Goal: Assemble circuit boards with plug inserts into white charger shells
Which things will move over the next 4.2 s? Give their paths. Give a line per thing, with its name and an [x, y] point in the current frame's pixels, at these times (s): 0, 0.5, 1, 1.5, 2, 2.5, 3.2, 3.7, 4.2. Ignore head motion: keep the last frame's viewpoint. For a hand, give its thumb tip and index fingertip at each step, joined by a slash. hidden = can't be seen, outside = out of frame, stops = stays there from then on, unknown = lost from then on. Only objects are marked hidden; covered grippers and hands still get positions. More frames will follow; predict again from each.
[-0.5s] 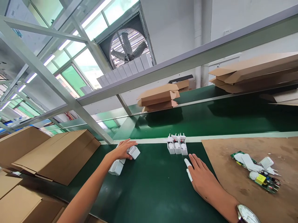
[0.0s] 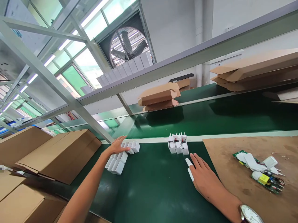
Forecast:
bunch of empty white charger shells: [122, 156] [121, 157] [121, 157] [121, 161] [126, 153] stops
left hand: [130, 148]/[128, 137] [125, 147]/[122, 141] [115, 153]/[113, 150] [125, 171]/[116, 158] [139, 159]/[126, 148] [128, 162]/[113, 147] [125, 157]/[113, 146] [130, 156]/[125, 146] [138, 156]/[135, 145]

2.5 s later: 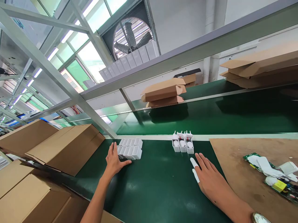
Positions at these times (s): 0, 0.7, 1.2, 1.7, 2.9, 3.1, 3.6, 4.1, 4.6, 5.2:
white charger shell: hidden hidden hidden hidden hidden [123, 145] [169, 163] [176, 167] stops
circuit board with plug insert: [257, 163] [257, 163] [257, 163] [257, 163] [257, 163] [257, 163] [257, 163] [256, 161] [202, 173] [198, 174]
left hand: [131, 158]/[116, 142] [127, 153]/[116, 141] [132, 152]/[128, 142] [140, 152]/[138, 141] [124, 132]/[127, 137] [130, 144]/[129, 140] [169, 168]/[167, 168] [177, 172]/[178, 158] [178, 174]/[177, 157] [178, 177]/[176, 155]
right hand: [198, 170]/[193, 165] [196, 171]/[192, 165] [197, 170]/[192, 165] [197, 169]/[191, 162] [196, 171]/[191, 164] [195, 171]/[191, 164] [197, 175]/[192, 163] [261, 166]/[254, 153] [207, 166]/[196, 162] [211, 182]/[196, 167]

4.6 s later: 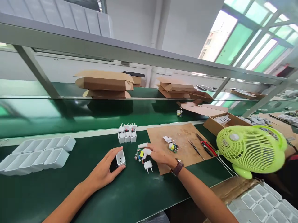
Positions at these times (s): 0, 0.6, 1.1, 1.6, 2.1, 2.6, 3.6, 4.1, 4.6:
white charger shell: [121, 159] [120, 159] [121, 156] [120, 157] [120, 157] [121, 157] [122, 158] [126, 157] [128, 158]
circuit board with plug insert: [141, 155] [138, 157] [130, 152] [126, 155] [126, 155] [126, 155] [126, 156] hidden hidden
circuit board with plug insert: [179, 113] [179, 113] [179, 113] [179, 113] [179, 113] [179, 113] [179, 113] [179, 113] [147, 117]
right hand: [145, 148]/[138, 148] [146, 160]/[137, 152] [139, 155]/[133, 144] [140, 159]/[129, 151] [139, 161]/[129, 154] [138, 160]/[128, 154] [135, 162]/[126, 154] [145, 132]/[144, 125] [141, 117]/[144, 116]

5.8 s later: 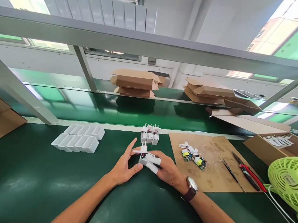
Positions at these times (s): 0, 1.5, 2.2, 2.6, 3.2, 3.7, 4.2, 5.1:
white charger shell: [147, 159] [145, 160] [130, 136] [136, 135] stops
white charger shell: hidden hidden hidden [100, 133] [100, 133] [132, 148] [140, 158] [135, 160]
circuit board with plug insert: [187, 154] [187, 154] [187, 154] [187, 154] [187, 149] [181, 149] [161, 161] [156, 158]
left hand: [141, 163]/[136, 138] [149, 172]/[144, 149] [133, 139]/[125, 129] [133, 140]/[134, 134] [103, 132]/[101, 128] [131, 151]/[127, 154] [143, 166]/[142, 160] [134, 162]/[144, 154]
right hand: [148, 165]/[144, 158] [149, 160]/[144, 160] [160, 147]/[160, 139] [156, 149]/[156, 138] [186, 147]/[181, 141] [184, 148]/[178, 146] [169, 166]/[161, 154] [162, 162]/[155, 154]

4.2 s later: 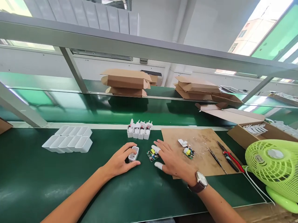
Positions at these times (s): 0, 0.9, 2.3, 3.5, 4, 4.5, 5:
white charger shell: [133, 154] [129, 154] [137, 153] [140, 151] [133, 151] [137, 149] [137, 149]
circuit board with plug insert: [153, 154] [148, 152] [143, 153] hidden hidden hidden hidden
left hand: [137, 160]/[135, 155] [128, 158]/[137, 149] [138, 158]/[138, 142] [140, 159]/[139, 141] [134, 156]/[128, 136] [133, 153]/[136, 144] [131, 150]/[133, 147]
right hand: [161, 158]/[153, 148] [155, 155]/[148, 148] [151, 161]/[145, 149] [147, 158]/[141, 150] [140, 155]/[134, 152] [144, 157]/[137, 154] [141, 158]/[136, 155]

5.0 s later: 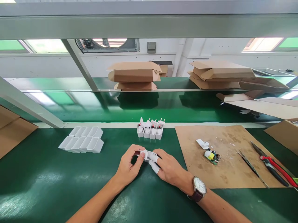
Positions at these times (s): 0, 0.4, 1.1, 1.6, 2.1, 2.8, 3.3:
row of assembled white chargers: [153, 131] [153, 131] [153, 131] [153, 131] [148, 115] [141, 116] [141, 116]
white charger shell: [141, 132] [141, 132] [141, 132] [141, 132] [141, 114] [132, 117] [132, 117]
white charger shell: [148, 157] [149, 160] [157, 170] [130, 135] [133, 113] [127, 116] [127, 116]
white charger shell: hidden hidden hidden [96, 145] [96, 145] [95, 146] [146, 144]
left hand: [142, 153]/[144, 151] [141, 152]/[143, 150] [150, 162]/[147, 149] [133, 136]/[125, 124] [137, 116]/[131, 107] [97, 147]/[94, 145] [148, 150]/[145, 152]
right hand: [153, 162]/[148, 159] [152, 162]/[151, 158] [156, 154]/[150, 151] [162, 139]/[162, 132] [153, 117]/[153, 111] [202, 139]/[203, 135] [208, 144]/[205, 141]

